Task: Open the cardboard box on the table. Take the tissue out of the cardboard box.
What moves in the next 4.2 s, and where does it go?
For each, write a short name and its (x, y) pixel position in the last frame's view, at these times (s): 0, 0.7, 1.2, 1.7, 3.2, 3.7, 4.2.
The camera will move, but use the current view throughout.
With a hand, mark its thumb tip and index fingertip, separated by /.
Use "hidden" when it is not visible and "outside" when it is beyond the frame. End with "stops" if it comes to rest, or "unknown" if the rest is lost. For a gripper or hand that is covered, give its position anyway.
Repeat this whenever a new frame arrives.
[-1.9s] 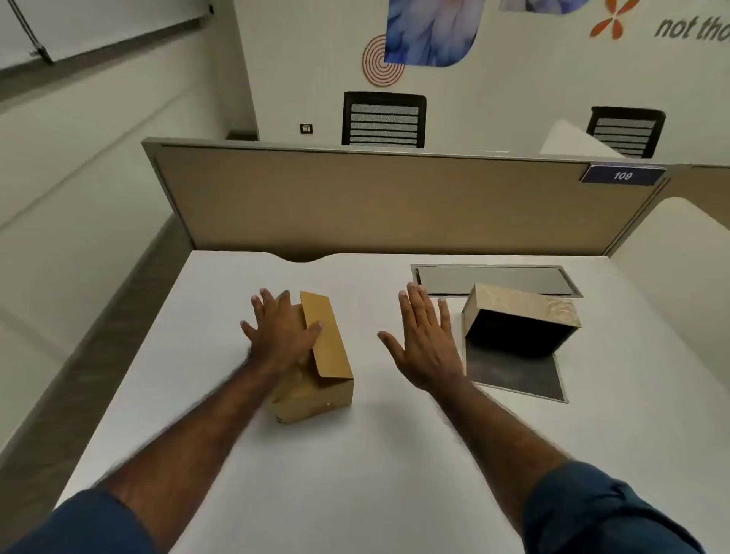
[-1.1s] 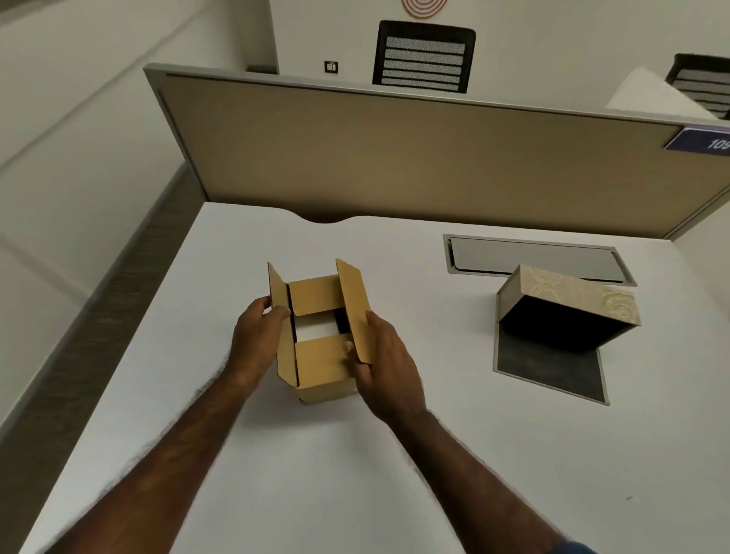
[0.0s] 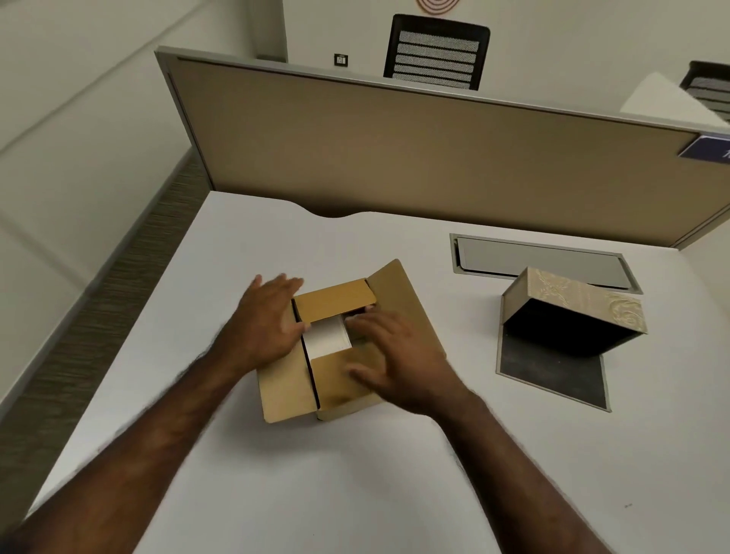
brown cardboard box: (339, 345) (346, 357) stops
left hand: (307, 324)/(299, 278) (291, 289)/(284, 267) (289, 314)/(281, 301) stops
right hand: (346, 365)/(350, 317) (377, 446)/(368, 427) (347, 348)/(363, 335) (312, 367)/(346, 348) (310, 344)/(336, 342) (305, 349)/(332, 337) (309, 339)/(340, 326)

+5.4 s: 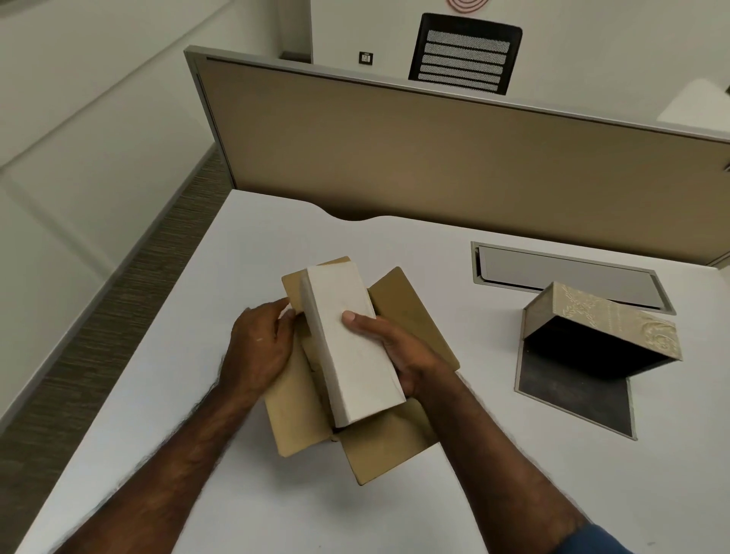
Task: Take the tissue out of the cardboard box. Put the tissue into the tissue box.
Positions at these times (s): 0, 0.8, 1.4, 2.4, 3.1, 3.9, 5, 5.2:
brown cardboard box: (354, 377) (331, 361) stops
stack of white tissues: (351, 343) (471, 422) (602, 459) (608, 396) (598, 382) stops
left hand: (290, 309)/(292, 300) (442, 324)/(428, 324) (561, 383)/(546, 368) (565, 373)/(556, 361) (568, 352)/(551, 346) (553, 351)/(546, 357) (548, 364)/(541, 354) (547, 360)/(537, 352)
right hand: (346, 321)/(334, 330) (465, 381)/(442, 398) (668, 436)/(596, 450) (664, 409)/(647, 399) (643, 396)/(633, 389) (700, 399)/(650, 392) stops

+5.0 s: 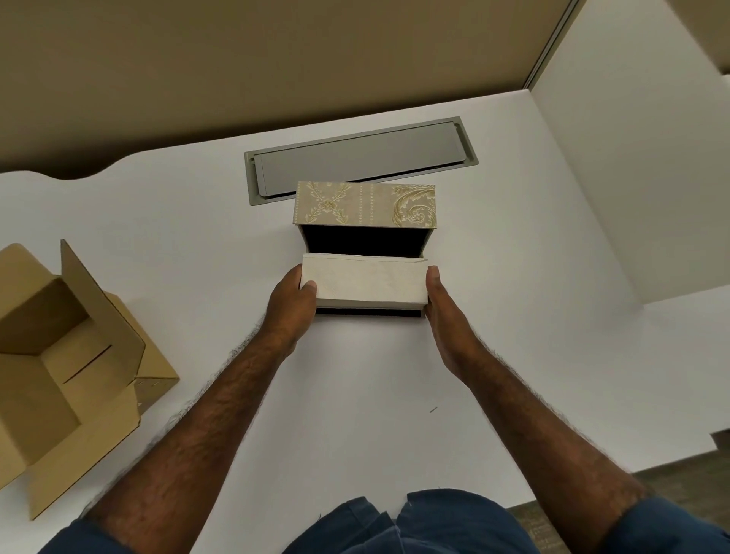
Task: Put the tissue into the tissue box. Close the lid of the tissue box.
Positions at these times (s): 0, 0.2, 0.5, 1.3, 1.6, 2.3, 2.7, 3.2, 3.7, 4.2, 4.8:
stack of white tissues: (364, 281) (364, 281) (361, 280) (356, 281) (352, 297) stops
beige patterned tissue box: (365, 224) (365, 224) (365, 224) (365, 224) (365, 224) (364, 231) (363, 249) (362, 249) (362, 249) (363, 256) (363, 267)
left hand: (308, 280)/(310, 268) (307, 276)/(308, 266) (306, 276)/(309, 266) (290, 275)/(297, 277) (277, 232)/(285, 232) (297, 258)/(292, 243) (307, 293)/(290, 266) (322, 304)/(277, 236) (327, 307)/(277, 224) (320, 319)/(285, 230) (321, 319)/(300, 252)
right hand: (430, 272)/(422, 265) (430, 272)/(421, 266) (432, 272)/(420, 267) (435, 270)/(417, 267) (438, 238)/(452, 230) (413, 264)/(435, 225) (403, 313)/(442, 227) (397, 315)/(440, 217) (400, 317)/(437, 220) (400, 321)/(436, 230) (402, 319)/(429, 256)

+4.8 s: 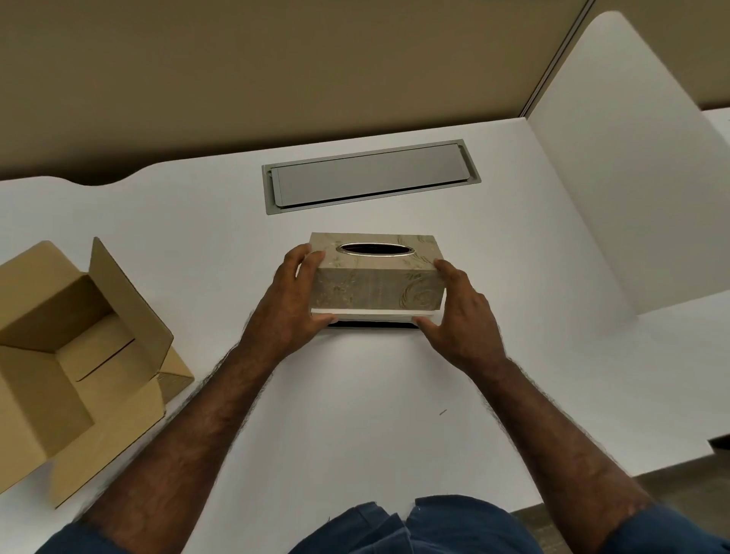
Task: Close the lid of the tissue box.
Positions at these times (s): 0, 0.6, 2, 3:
left hand: (338, 319)/(321, 255) (342, 295)/(325, 251) (341, 315)/(331, 252) (349, 317)/(330, 276)
right hand: (414, 322)/(440, 262) (410, 318)/(439, 258) (414, 317)/(431, 259) (400, 314)/(420, 274)

